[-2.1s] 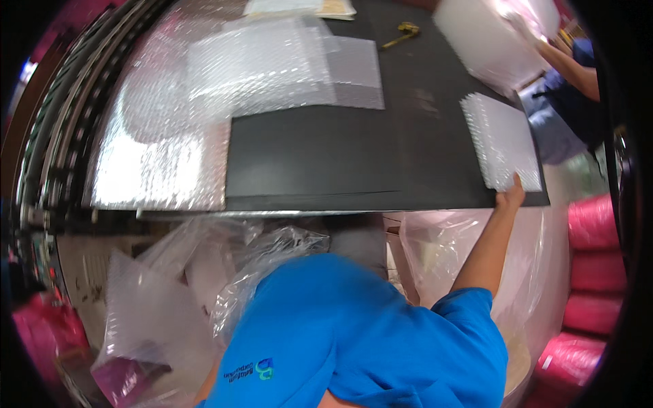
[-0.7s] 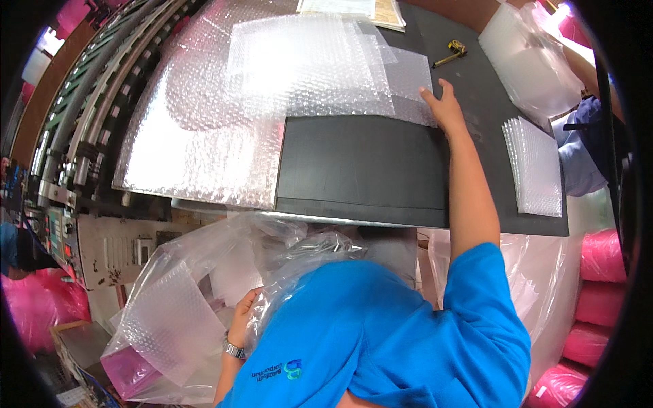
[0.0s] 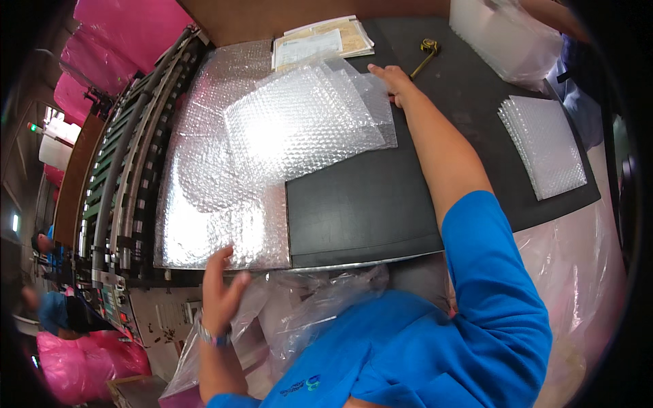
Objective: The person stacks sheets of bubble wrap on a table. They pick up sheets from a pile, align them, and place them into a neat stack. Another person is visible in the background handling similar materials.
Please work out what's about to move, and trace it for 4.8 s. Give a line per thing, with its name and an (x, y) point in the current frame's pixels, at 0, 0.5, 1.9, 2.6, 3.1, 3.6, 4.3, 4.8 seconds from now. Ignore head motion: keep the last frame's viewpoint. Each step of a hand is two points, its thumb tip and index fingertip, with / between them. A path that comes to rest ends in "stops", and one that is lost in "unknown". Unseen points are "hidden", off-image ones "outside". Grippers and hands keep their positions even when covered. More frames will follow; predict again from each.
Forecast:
bunch of bubble wrap sheets: (306, 120) (319, 123) (398, 198) (371, 153) (352, 156) (329, 147) (178, 165) (178, 168)
left hand: (247, 276)/(228, 248) (297, 157)/(271, 128) (322, 227)/(312, 198) (344, 256)/(220, 189) (310, 234)/(288, 196) (314, 215)/(294, 197) (197, 241)/(164, 246) (200, 244)/(162, 251)
right hand: (367, 65)/(378, 72) (346, 87)/(359, 77) (455, 190)/(464, 152) (464, 184)/(469, 133) (474, 188)/(498, 90) (406, 175)/(417, 133) (404, 191)/(402, 165) (405, 194)/(402, 169)

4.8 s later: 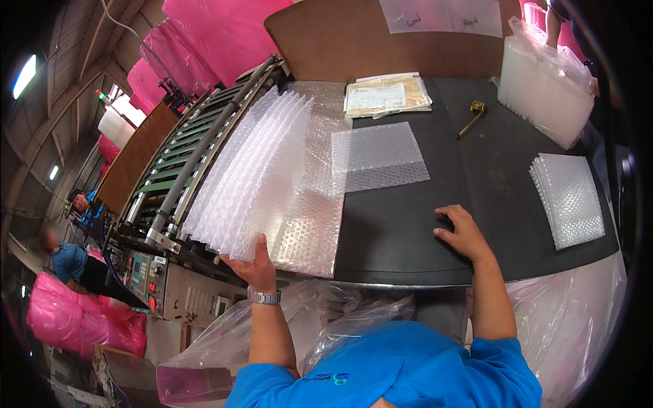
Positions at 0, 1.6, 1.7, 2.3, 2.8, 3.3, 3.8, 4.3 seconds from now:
bunch of bubble wrap sheets: (248, 175) (276, 168) (276, 168) (367, 189) (544, 219) (596, 265) hidden hidden
left hand: (261, 236)/(224, 233) (255, 219)/(282, 204) (256, 218)/(282, 203) (334, 240)/(352, 227) (410, 280)/(408, 254) (411, 282)/(412, 261) (416, 285)/(416, 265) (416, 284)/(416, 266)
right hand: (439, 233)/(440, 212) (438, 233)/(439, 215) (438, 233)/(439, 215) (435, 254)/(432, 210) (578, 276)/(584, 252) (603, 313)/(607, 302) (547, 388)/(546, 396) (531, 209)/(530, 202)

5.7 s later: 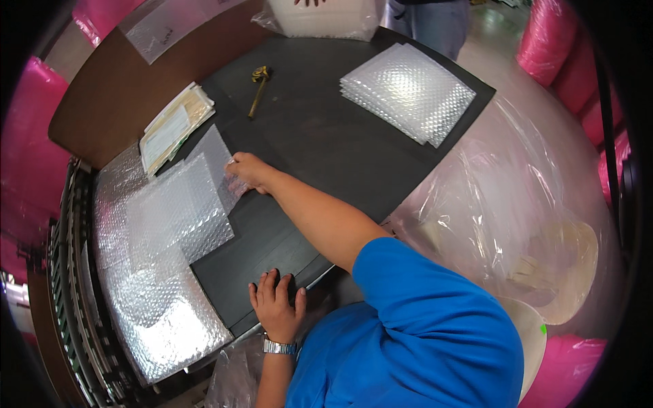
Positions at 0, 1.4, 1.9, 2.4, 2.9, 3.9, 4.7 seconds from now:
bunch of bubble wrap sheets: (189, 204) (189, 209) (190, 208) (189, 208) (190, 208) (195, 200) (212, 186)
single bubble wrap sheet: hidden hidden hidden hidden hidden (162, 225) (169, 238)
right hand: (225, 168)/(226, 168) (236, 162)/(235, 155) stops

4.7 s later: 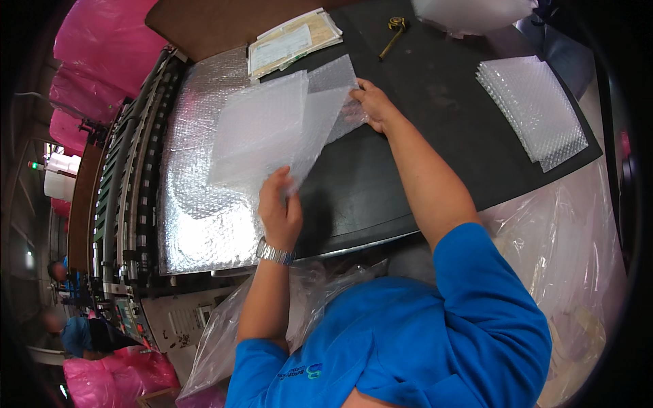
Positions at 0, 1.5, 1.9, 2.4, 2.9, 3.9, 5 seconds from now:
bunch of bubble wrap sheets: (321, 107) (280, 136) (280, 137) (284, 133) (285, 134) (282, 137) (299, 121)
left hand: (290, 189)/(290, 179) (294, 328)/(297, 317) (325, 309)/(326, 295) (295, 260)/(297, 248) (271, 222)/(268, 216) (271, 223)/(269, 218) (266, 140)/(236, 136)

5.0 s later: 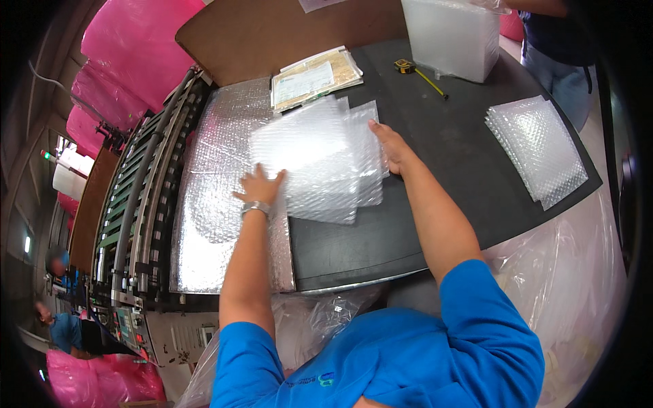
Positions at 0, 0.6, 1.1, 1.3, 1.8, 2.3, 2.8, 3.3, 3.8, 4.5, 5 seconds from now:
bunch of bubble wrap sheets: (318, 158) (318, 149) (361, 176) (353, 181) (353, 168) (342, 208) (374, 180) (348, 173) (325, 166) (310, 164) (210, 196)
left hand: (285, 174)/(256, 166) (260, 212)/(256, 191) (287, 231)/(277, 197) (286, 238)/(285, 210) (293, 239)/(177, 226) (325, 241)/(288, 185) (332, 223)/(305, 188) (307, 231)/(278, 197) (311, 234)/(275, 209) (294, 230)/(266, 213) (225, 260)/(193, 264)
right hand: (368, 127)/(367, 127) (401, 187)/(391, 146) (426, 213)/(433, 146) (420, 219)/(433, 152) (434, 189)/(434, 123) (410, 199)/(356, 149) (515, 161)/(499, 72) (496, 173)/(437, 104) (463, 209)/(429, 133) (397, 178)/(395, 146) (385, 222)/(380, 202)

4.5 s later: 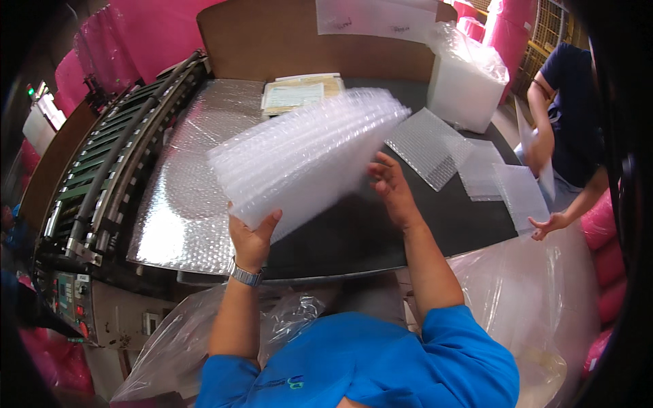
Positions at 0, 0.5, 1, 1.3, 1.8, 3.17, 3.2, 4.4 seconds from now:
bunch of bubble wrap sheets: (304, 158) (200, 166) (187, 183) (176, 182) (183, 179) (300, 240) (302, 240) (292, 229)
left hand: (276, 214)/(251, 194) (197, 235)/(164, 231) (188, 245)/(166, 241) (190, 241)/(169, 236) (191, 242)/(169, 236) (233, 271)/(214, 251) (237, 273)/(216, 250) (228, 266)/(214, 245)
right hand: (376, 185)/(375, 161) (353, 228)/(350, 209) (354, 229)/(351, 211) (355, 230)/(351, 212) (354, 230)/(352, 212) (358, 184)/(349, 176) (357, 185)/(347, 178) (353, 176)/(337, 160)

